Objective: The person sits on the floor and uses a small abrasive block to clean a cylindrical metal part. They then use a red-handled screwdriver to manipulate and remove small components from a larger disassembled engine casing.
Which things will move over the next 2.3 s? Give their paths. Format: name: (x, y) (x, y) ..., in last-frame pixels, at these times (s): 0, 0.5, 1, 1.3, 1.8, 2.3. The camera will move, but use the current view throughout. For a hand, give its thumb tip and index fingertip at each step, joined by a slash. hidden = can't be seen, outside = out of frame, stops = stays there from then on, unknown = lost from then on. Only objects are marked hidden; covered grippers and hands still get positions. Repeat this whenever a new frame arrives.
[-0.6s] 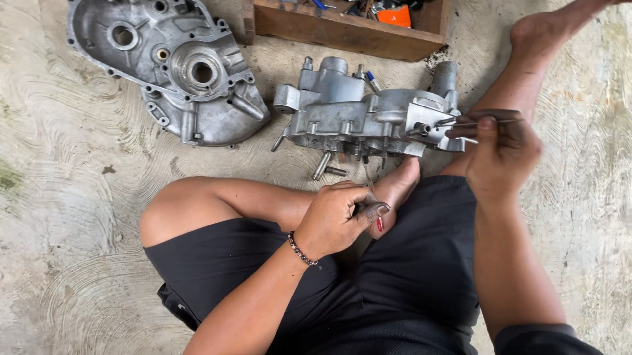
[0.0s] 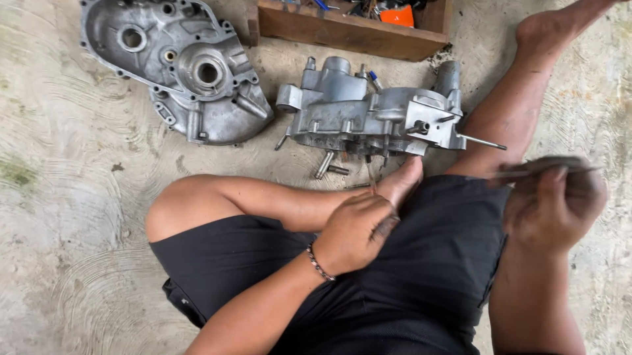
red-handled screwdriver: (374, 194) (379, 214) (373, 208) (375, 211) (376, 204) (371, 217)
thin metal needle file: (546, 170) (476, 125) (473, 125) (461, 118) (506, 137) (419, 174)
left hand: (397, 224)/(386, 227) (392, 215)/(369, 216) (395, 221)/(375, 210) (396, 225)/(377, 212) (394, 217)/(388, 204) (378, 203)/(374, 206)
right hand: (538, 172)/(520, 178) (482, 118)/(470, 123) (465, 120)/(461, 126) (463, 109)/(465, 121) (518, 117)/(506, 145) (425, 158)/(420, 182)

